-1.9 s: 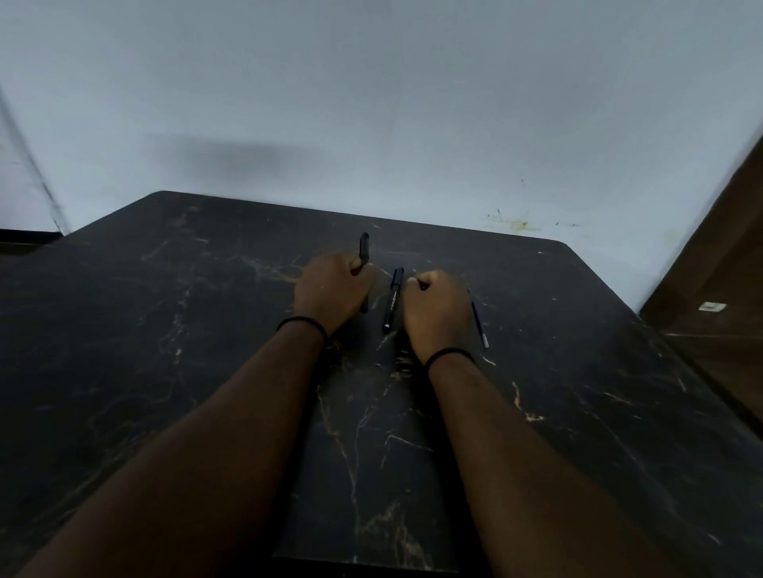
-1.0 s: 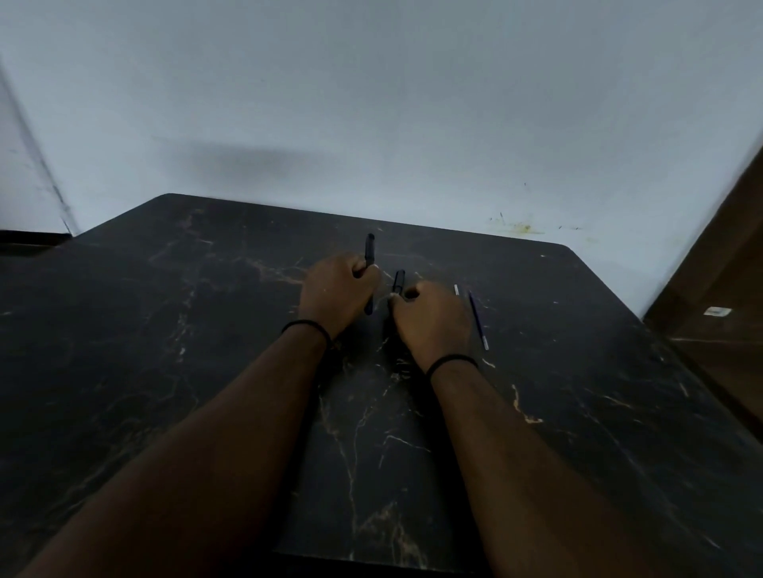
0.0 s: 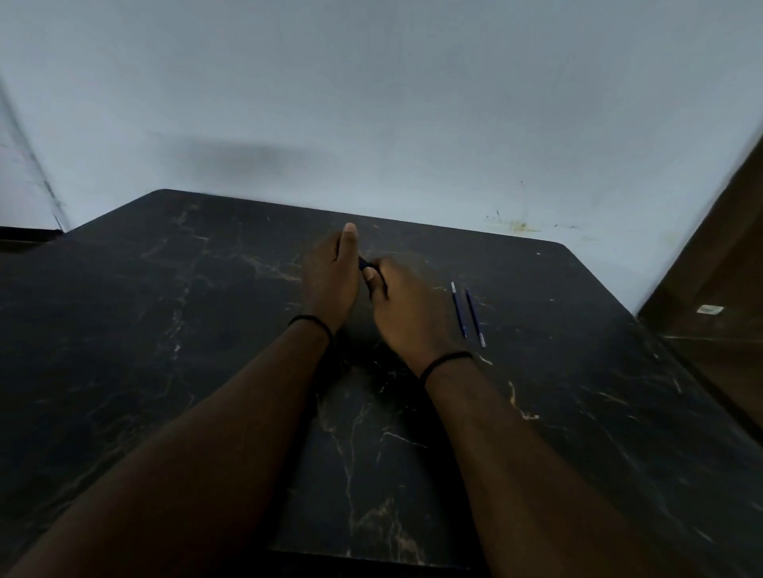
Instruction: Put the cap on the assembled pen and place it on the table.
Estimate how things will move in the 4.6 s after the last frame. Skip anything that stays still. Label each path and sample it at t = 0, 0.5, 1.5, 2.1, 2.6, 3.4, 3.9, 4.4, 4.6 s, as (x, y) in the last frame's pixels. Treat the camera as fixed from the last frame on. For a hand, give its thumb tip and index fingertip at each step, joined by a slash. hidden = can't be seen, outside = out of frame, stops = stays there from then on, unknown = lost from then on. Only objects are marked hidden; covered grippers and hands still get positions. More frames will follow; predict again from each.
black pen barrel: (381, 279) (374, 280) (403, 274) (387, 293) (386, 289) (388, 273) (394, 280) (396, 280) (403, 279)
black pen cap: (361, 261) (354, 261) (328, 240) hidden hidden hidden hidden hidden hidden
blue-tipped pen grip section: hidden hidden (390, 251) (371, 243) (366, 238) (369, 242) stops
left hand: (349, 227)/(355, 265) (335, 227)/(341, 262) (338, 229)/(336, 239) (368, 235)/(396, 236) (368, 234)/(379, 243) (376, 237)/(383, 241) stops
right hand: (368, 267)/(368, 278) (361, 265)/(380, 298) (397, 263)/(399, 275) (379, 263)/(360, 278) (383, 256)/(363, 271) (372, 263)/(386, 257) (370, 271)/(387, 261) (375, 271)/(391, 264) (396, 254)/(380, 277)

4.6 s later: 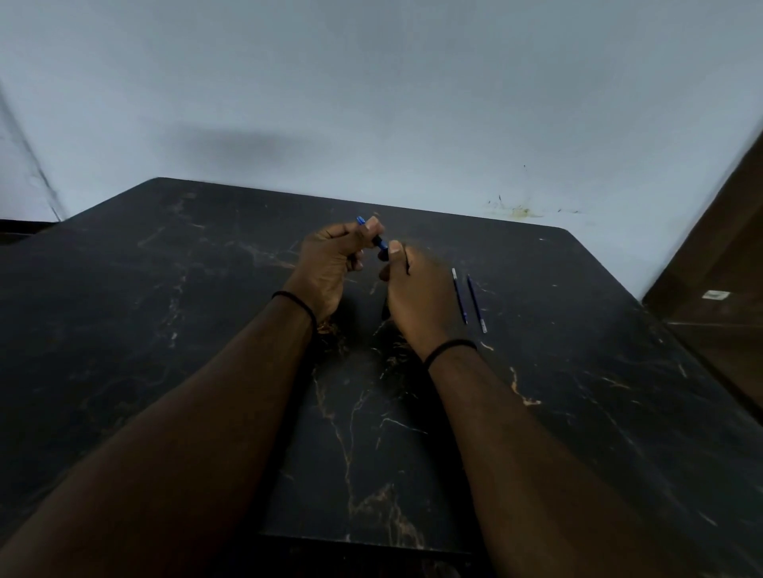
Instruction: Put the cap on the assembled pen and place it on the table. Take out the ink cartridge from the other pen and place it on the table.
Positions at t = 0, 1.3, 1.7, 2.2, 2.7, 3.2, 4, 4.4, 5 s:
black pen barrel: (403, 265) (406, 267) (426, 254) (408, 259) (410, 247) (406, 245) stops
blue ink cartridge: hidden (387, 243) (418, 221) (432, 218) (483, 246) hidden hidden hidden (472, 297)
left hand: (374, 224)/(382, 231) (339, 257)/(321, 268) (360, 229)/(355, 228) (418, 254)/(427, 234) (412, 256)/(410, 239) (407, 256)/(407, 243) (403, 254)/(400, 240) stops
right hand: (395, 239)/(380, 263) (391, 248)/(390, 264) (413, 232)/(412, 240) (427, 220)/(426, 232) (480, 243)/(482, 261) (461, 270)/(473, 285) (469, 278)/(471, 285) (542, 293)/(572, 293) (485, 283)/(481, 276)

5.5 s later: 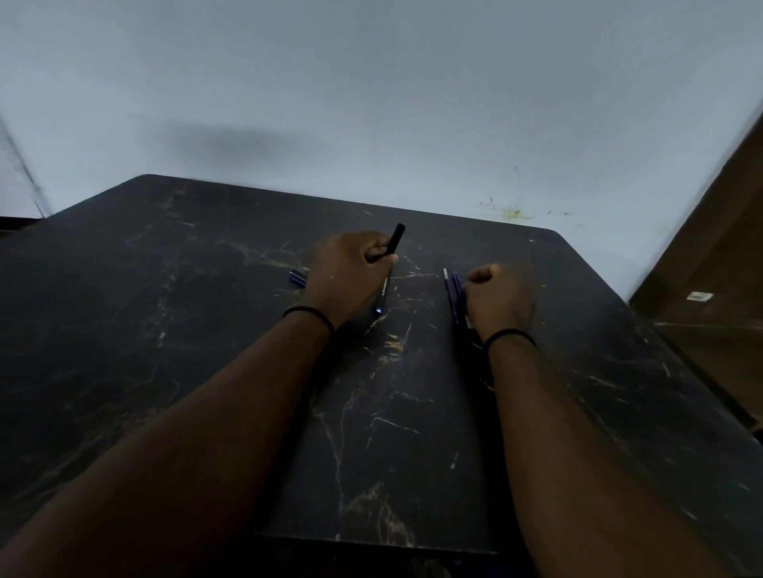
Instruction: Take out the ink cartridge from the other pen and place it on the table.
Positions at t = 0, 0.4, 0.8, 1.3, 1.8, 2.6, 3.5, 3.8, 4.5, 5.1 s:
black pen barrel: (393, 243) (394, 243) (393, 242) (391, 242) (385, 238) (389, 240) (420, 243) (413, 263) (404, 257) (331, 213)
blue ink cartridge: (449, 296) (449, 296) (450, 290) (418, 286) (412, 219) (462, 211) (453, 201) (429, 207) (436, 216) (341, 175)
left hand: (393, 254)/(392, 242) (394, 256)/(391, 244) (393, 255)/(391, 239) (391, 255)/(390, 244) (386, 250)/(384, 237) (383, 251)/(385, 238) (381, 230)/(374, 245) (329, 217)/(325, 245) (398, 258)/(398, 243) (330, 222)/(331, 216)
right hand: (472, 282)/(470, 274) (477, 281)/(473, 275) (454, 282)/(456, 289) (413, 290)/(430, 293) (424, 236)/(423, 210) (460, 208)/(441, 211) (430, 221)/(429, 230) (415, 229)/(418, 238) (413, 233)/(416, 242) (393, 239)/(390, 248)

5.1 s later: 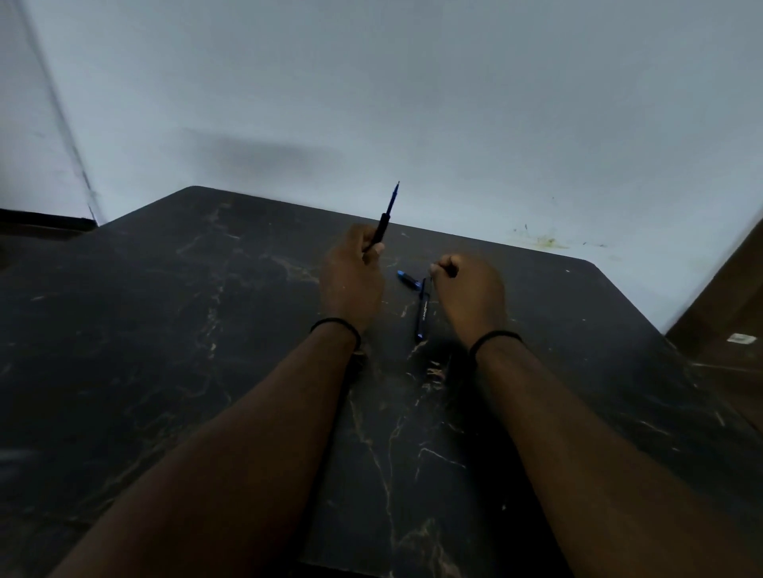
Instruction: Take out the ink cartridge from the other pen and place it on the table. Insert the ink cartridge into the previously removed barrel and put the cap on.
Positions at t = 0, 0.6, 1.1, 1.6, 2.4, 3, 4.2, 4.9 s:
black pen barrel: (378, 236) (378, 233) (423, 255) (430, 262) (433, 265) (447, 273) (452, 277) (460, 281)
blue-tipped pen grip section: (408, 280) (397, 256) (515, 256) (522, 256) (513, 260) (496, 269) (497, 262) (504, 265)
blue ink cartridge: (392, 200) (395, 201) (459, 246) (469, 257) (469, 261) hidden hidden hidden
left hand: (376, 245)/(377, 239) (373, 245)/(376, 235) (405, 262)/(418, 246) (414, 266)/(425, 253) (417, 268)/(428, 255) (431, 273)/(441, 261) (443, 281)/(451, 268) (450, 289)/(461, 277)
right hand: (436, 264)/(431, 272) (402, 257)/(404, 271) (514, 259)/(515, 255) (516, 257)/(523, 252) (508, 262)/(511, 256) (493, 270)/(493, 265) (500, 267)/(494, 258) (501, 261)/(496, 256)

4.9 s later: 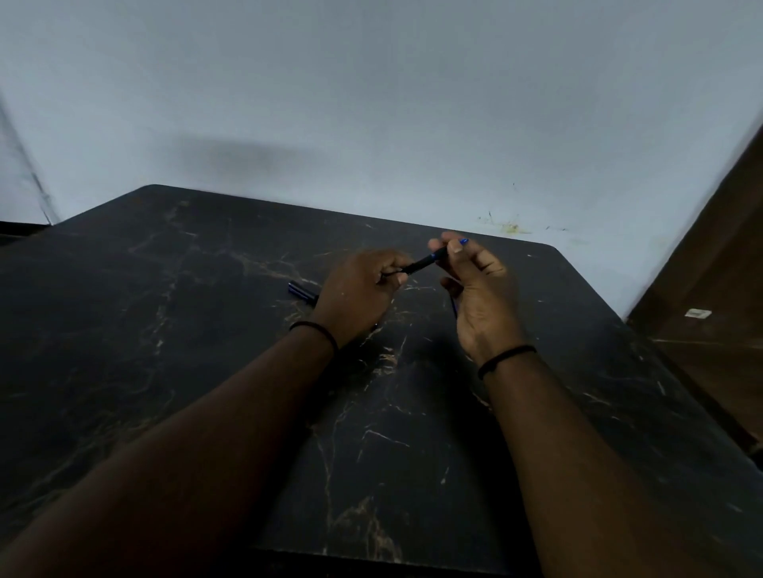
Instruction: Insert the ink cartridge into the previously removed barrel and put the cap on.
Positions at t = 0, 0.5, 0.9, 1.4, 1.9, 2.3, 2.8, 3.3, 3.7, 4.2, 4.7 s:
black pen barrel: (411, 267) (412, 269) (412, 268) (410, 269) (413, 269) (412, 271) (414, 276) (416, 277) (412, 293) (420, 266) (418, 268)
blue-tipped pen grip section: (449, 249) (449, 247) (448, 247) (447, 247) (450, 248) (450, 250) (452, 255) (451, 250) (446, 248) (450, 231) (399, 240)
left hand: (402, 275)/(412, 263) (404, 278)/(414, 263) (403, 276)/(411, 263) (401, 275)/(411, 265) (403, 279)/(414, 268) (404, 279)/(415, 266) (404, 283)/(416, 287) (410, 281)/(421, 291) (415, 288)/(420, 299) (419, 273)/(421, 286) (309, 256)/(284, 270)
right hand: (449, 245)/(444, 241) (445, 245)/(442, 243) (448, 245)/(438, 235) (444, 248)/(436, 238) (445, 246)/(436, 244) (447, 244)/(439, 236) (446, 246)/(438, 238) (447, 245)/(436, 240) (445, 247)/(433, 243) (442, 243)/(431, 240) (410, 250)/(401, 251)

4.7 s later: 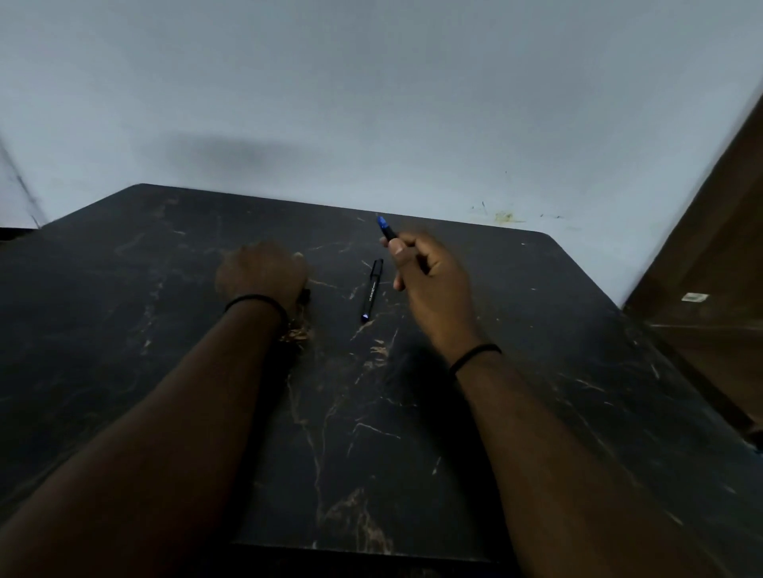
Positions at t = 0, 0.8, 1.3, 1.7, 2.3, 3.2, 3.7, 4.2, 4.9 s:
black pen barrel: (408, 259) (396, 280) (396, 273) (397, 274) (395, 275) (396, 276) (377, 309) (397, 297) (389, 296)
black pen cap: (304, 296) (334, 241) (360, 252) (358, 258) (351, 256) (355, 256) (364, 258) (400, 270) (391, 271)
blue-tipped pen grip section: (387, 231) (366, 263) hidden hidden hidden hidden hidden hidden hidden
left hand: (298, 251)/(274, 266) (326, 232)/(336, 245) (346, 236)/(352, 245) (343, 244)/(355, 246) (336, 246)/(350, 243) (338, 246)/(355, 243) (356, 238)/(371, 234) (346, 254)/(346, 263) (347, 257)/(348, 274)
right hand: (398, 241)/(390, 242) (377, 277)/(378, 270) (384, 278)/(389, 269) (389, 281)/(393, 270) (385, 283)/(389, 271) (389, 271)/(382, 277) (363, 285)/(371, 295) (388, 282)/(400, 303) (395, 281)/(400, 301)

